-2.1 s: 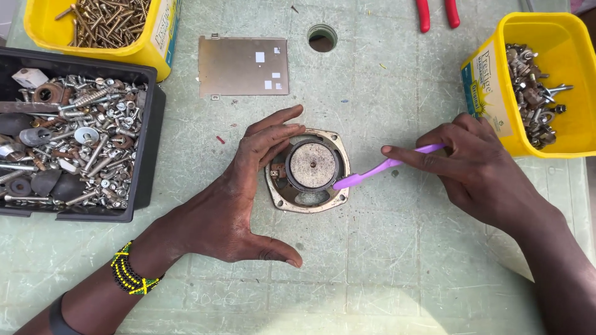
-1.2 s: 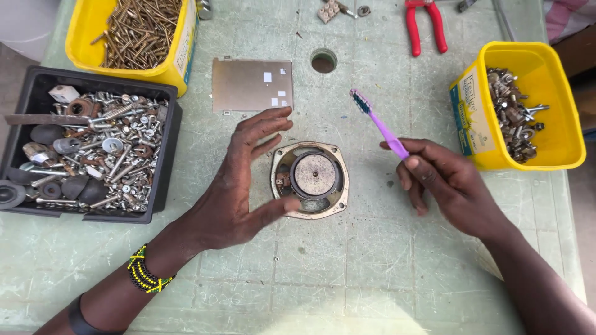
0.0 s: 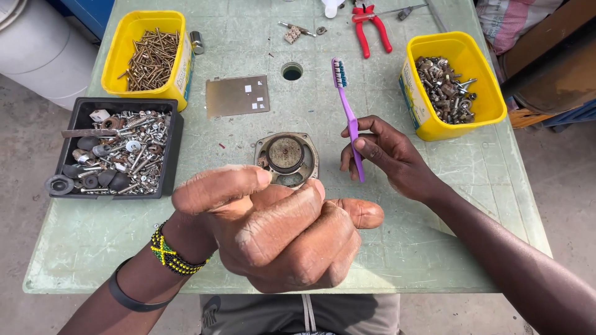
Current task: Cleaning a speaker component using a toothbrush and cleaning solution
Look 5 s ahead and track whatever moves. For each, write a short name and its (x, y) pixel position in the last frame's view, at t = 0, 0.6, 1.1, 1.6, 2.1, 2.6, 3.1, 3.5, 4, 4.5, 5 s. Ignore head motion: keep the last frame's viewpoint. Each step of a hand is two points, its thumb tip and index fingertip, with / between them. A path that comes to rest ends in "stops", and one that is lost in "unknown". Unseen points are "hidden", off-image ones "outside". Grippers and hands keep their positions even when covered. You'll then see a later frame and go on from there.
purple toothbrush: (351, 121) (349, 124) (337, 137) (359, 95) (325, 92) (288, 89) (322, 171) (326, 180) (319, 186) stops
sanitizer bottle with green and red label: hidden outside outside (287, 82) (227, 215) (258, 146) (213, 107) (213, 104) (219, 103) (214, 92) (216, 87)
left hand: (372, 205)/(339, 214) (339, 71)/(298, 95) outside (314, 35)/outside (289, 158)/(268, 124) (292, 191)/(271, 68) (238, 111)/(266, 73) (238, 82)/(275, 77) (251, 119)/(279, 86) (244, 95)/(277, 78) (242, 90)/(283, 72)
right hand: (359, 144)/(345, 139) (356, 143)/(343, 138) (345, 153)/(331, 150) (332, 153)/(342, 109) (269, 184)/(275, 167) (276, 178)/(279, 158) (322, 176)/(290, 170) (327, 179)/(297, 175) (322, 186)/(292, 183) stops

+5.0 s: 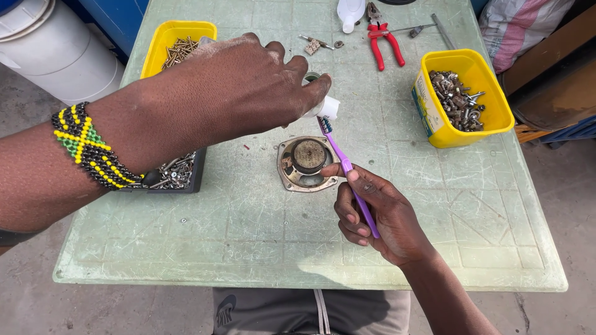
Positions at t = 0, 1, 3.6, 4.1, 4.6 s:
purple toothbrush: (349, 174) (349, 176) (351, 192) (352, 191) (356, 191)
sanitizer bottle with green and red label: (268, 84) (264, 85) hidden hidden outside
left hand: (283, 89)/(320, 75) (279, 115)/(307, 80) unknown
right hand: (350, 174)/(322, 174) (351, 179)/(323, 177) (352, 201)/(327, 200) (353, 194)/(327, 194) (357, 193)/(330, 191)

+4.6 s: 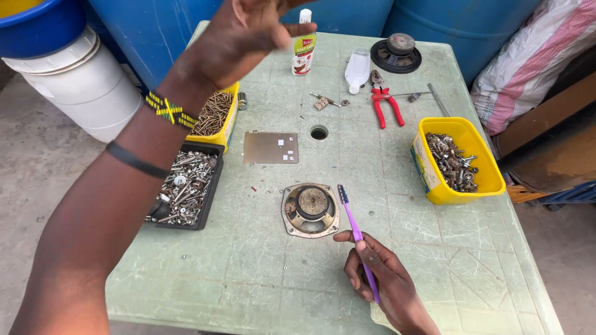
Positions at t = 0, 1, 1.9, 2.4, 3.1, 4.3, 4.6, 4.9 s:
purple toothbrush: (359, 242) (360, 231) (355, 193) (334, 186) (315, 181) (296, 234) (308, 252) (304, 241)
left hand: (294, 44)/outside (311, 235)/(313, 168) (307, 239)/(288, 159) (306, 222)/(284, 158) (304, 232)/(279, 157) (282, 188)/(291, 175) stops
right hand: (361, 244)/(334, 239) (361, 236)/(342, 224) (373, 206)/(353, 187) (351, 193)/(336, 187) (334, 172)/(311, 176) (300, 251)/(289, 232) (314, 274)/(303, 252) (309, 259)/(300, 242)

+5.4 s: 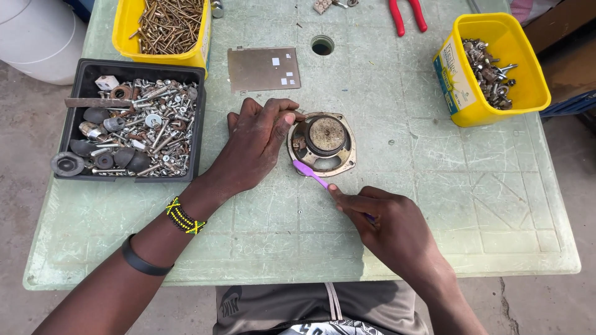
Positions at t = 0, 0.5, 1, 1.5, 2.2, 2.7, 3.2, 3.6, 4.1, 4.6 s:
purple toothbrush: (332, 189) (355, 173) (385, 172) (369, 196) (357, 113) (329, 102) (339, 107) (388, 167) (343, 163) (326, 171)
left hand: (289, 120)/(299, 110) (290, 117)/(300, 109) (289, 118)/(297, 111) (291, 116)/(299, 110) (273, 112)/(275, 90) (265, 114)/(269, 86) (271, 118)/(280, 100) (296, 128)/(299, 118) (286, 125)/(303, 115) (278, 123)/(294, 119)
right hand: (343, 210)/(330, 198) (397, 189)/(353, 172) (413, 183)/(385, 173) (372, 229)/(361, 200) (386, 119)/(363, 120) (362, 94)/(326, 102) (374, 101)/(336, 104) (407, 179)/(391, 166) (373, 181)/(344, 168) (338, 193)/(322, 173)

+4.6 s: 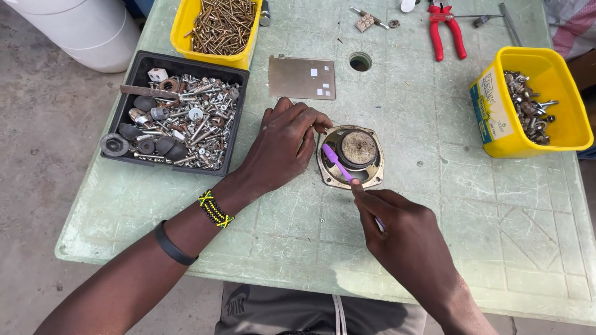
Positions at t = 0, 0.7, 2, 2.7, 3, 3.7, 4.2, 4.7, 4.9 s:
purple toothbrush: (352, 182) (373, 194) (448, 198) (408, 187) (420, 186) (420, 179) (415, 172) (430, 176) (426, 173)
small metal speaker frame: (351, 156) (350, 156) (363, 144) (361, 167) (377, 195) (373, 203) (381, 199) (374, 200) (374, 200)
left hand: (311, 130)/(327, 128) (310, 133)/(330, 132) (365, 140)/(369, 122) (336, 162)/(349, 151) (353, 190)/(365, 181) (323, 198)/(334, 177) (333, 190)/(340, 183) (369, 159)/(369, 163) (374, 154)/(377, 159)
right hand: (362, 206)/(348, 183) (404, 220)/(374, 193) (456, 228)/(449, 197) (415, 212)/(408, 178) (419, 216)/(424, 182) (455, 198)/(425, 181) (466, 194)/(421, 174) (478, 211)/(435, 180) (474, 205)/(430, 176)

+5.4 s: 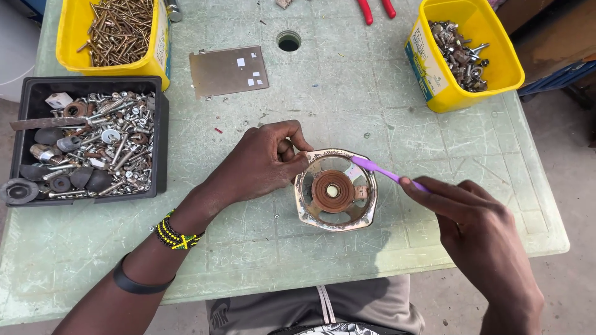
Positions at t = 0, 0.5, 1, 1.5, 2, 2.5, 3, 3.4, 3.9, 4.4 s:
purple toothbrush: (399, 180) (413, 199) (413, 235) (388, 237) (354, 234) (354, 246) (391, 251) (365, 245) (379, 249) (352, 208)
left hand: (303, 162)/(305, 160) (305, 170)/(298, 170) (305, 170)/(301, 172) (302, 172)/(301, 175) (305, 170)/(303, 174) stops
right hand: (444, 205)/(402, 181) (454, 230)/(418, 201) (447, 277)/(418, 240) (444, 253)/(397, 239) (419, 272)/(361, 242) (391, 293)/(355, 253) (432, 293)/(396, 258) (412, 291)/(369, 248) (430, 289)/(384, 253) (384, 241)/(354, 212)

